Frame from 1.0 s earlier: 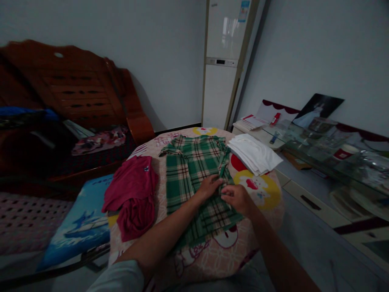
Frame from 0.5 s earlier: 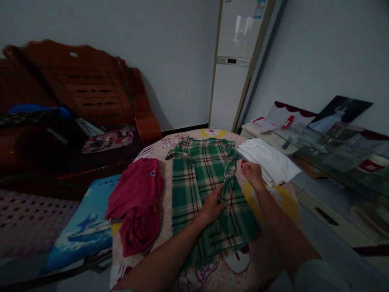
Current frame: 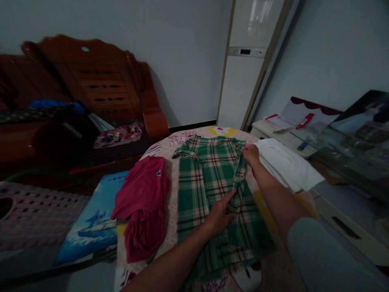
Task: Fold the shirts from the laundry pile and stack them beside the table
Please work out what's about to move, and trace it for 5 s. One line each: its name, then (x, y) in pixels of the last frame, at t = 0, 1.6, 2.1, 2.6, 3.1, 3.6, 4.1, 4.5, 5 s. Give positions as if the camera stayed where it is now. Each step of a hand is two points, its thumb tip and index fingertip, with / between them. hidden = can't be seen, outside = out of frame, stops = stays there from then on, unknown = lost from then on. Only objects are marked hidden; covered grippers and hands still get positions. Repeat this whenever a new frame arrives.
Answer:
left hand: (233, 217)/(236, 191) (234, 229)/(243, 227) (234, 230)/(243, 229) (239, 231)/(243, 228) (242, 232)/(244, 222) (238, 224)/(242, 218) (243, 233)/(249, 228) (243, 236)/(249, 229) (244, 235)/(248, 230)
right hand: (241, 149)/(239, 150) (223, 140)/(221, 139) (228, 150)/(229, 150) (234, 158)/(235, 154) (254, 191)/(251, 189) (239, 236)/(239, 213) (275, 232)/(265, 215) (273, 234)/(261, 224) (279, 230)/(268, 228)

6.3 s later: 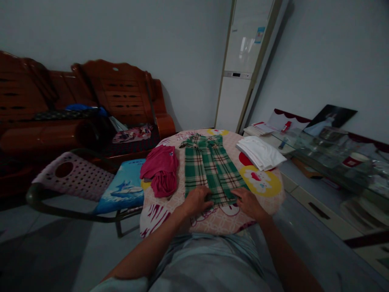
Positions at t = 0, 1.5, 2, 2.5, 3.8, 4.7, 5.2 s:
green plaid shirt: (209, 168) (206, 155) (209, 159) (214, 171) (213, 178) stops
left hand: (211, 203)/(211, 195) (197, 175)/(203, 168) (195, 179)/(204, 179) (193, 158)/(195, 157) (185, 146)/(185, 144) (186, 143)/(187, 141) (204, 149)/(207, 147)
right hand: (239, 199)/(229, 192) (230, 170)/(223, 167) (235, 175)/(233, 178) (233, 173)/(231, 177) (207, 151)/(207, 150) stops

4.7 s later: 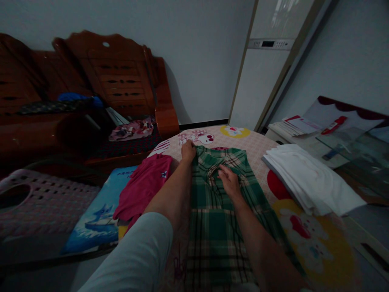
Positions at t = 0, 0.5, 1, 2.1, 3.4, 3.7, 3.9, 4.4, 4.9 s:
left hand: (192, 149)/(193, 146) (215, 159)/(221, 157) (218, 159)/(220, 160) (192, 163)/(198, 155) (217, 164)/(219, 157) (230, 176)/(232, 166) (234, 168)/(234, 162) (232, 164)/(232, 153) (233, 153)/(235, 150)
right hand: (219, 171)/(217, 165) (221, 169)/(220, 165) (236, 167)/(242, 157) (224, 180)/(221, 175) (246, 167)/(246, 167) unknown

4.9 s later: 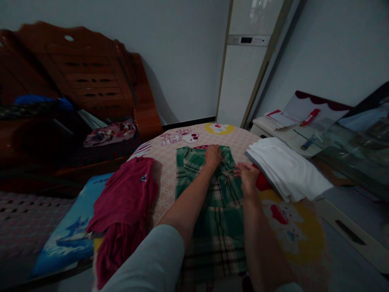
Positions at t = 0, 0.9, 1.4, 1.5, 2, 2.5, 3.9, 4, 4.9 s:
green plaid shirt: (210, 207) (210, 207) (210, 206) (210, 206) (211, 205) (216, 201) stops
left hand: (217, 150)/(219, 147) (212, 143)/(214, 143) (210, 151)/(210, 150) (210, 149)/(210, 148) (188, 164)/(191, 158) (185, 206)/(190, 200) (193, 213)/(192, 206) (194, 214)/(194, 206) (198, 217)/(198, 210)
right hand: (239, 166)/(237, 163) (233, 168)/(229, 163) (224, 173)/(222, 168) (223, 174)/(221, 168) (229, 164)/(226, 161) (264, 183)/(258, 180) (246, 204)/(239, 199) (246, 203)/(241, 202) (245, 207)/(241, 205)

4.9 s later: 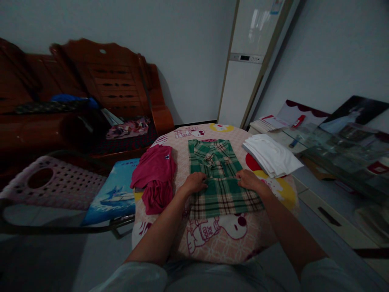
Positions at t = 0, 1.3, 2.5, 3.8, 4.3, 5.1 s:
green plaid shirt: (219, 177) (216, 165) stops
left hand: (205, 187)/(205, 183) (199, 147)/(200, 144) (210, 160)/(210, 153) unknown
right hand: (240, 182)/(237, 181) (227, 145)/(224, 144) (232, 148)/(232, 150) (219, 157)/(220, 150) (218, 160)/(219, 153) (223, 155)/(222, 153)

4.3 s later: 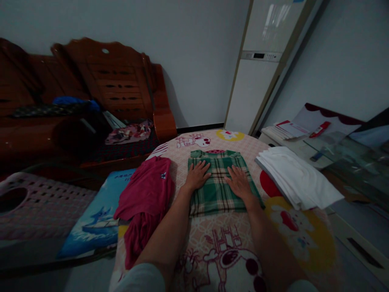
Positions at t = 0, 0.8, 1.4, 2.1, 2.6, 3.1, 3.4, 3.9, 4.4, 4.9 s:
green plaid shirt: (221, 182) (221, 182) (220, 183) (221, 181) (225, 192) stops
left hand: (210, 174)/(210, 164) (195, 162)/(189, 155) (193, 158)/(193, 158) (197, 156)/(196, 154) (193, 191)/(200, 188) (192, 190)/(196, 185) (194, 190)/(198, 186) (206, 184)/(210, 177) (218, 197)/(220, 183) (192, 180)/(190, 174)
right hand: (226, 178)/(228, 168) (233, 172)/(231, 168) unknown

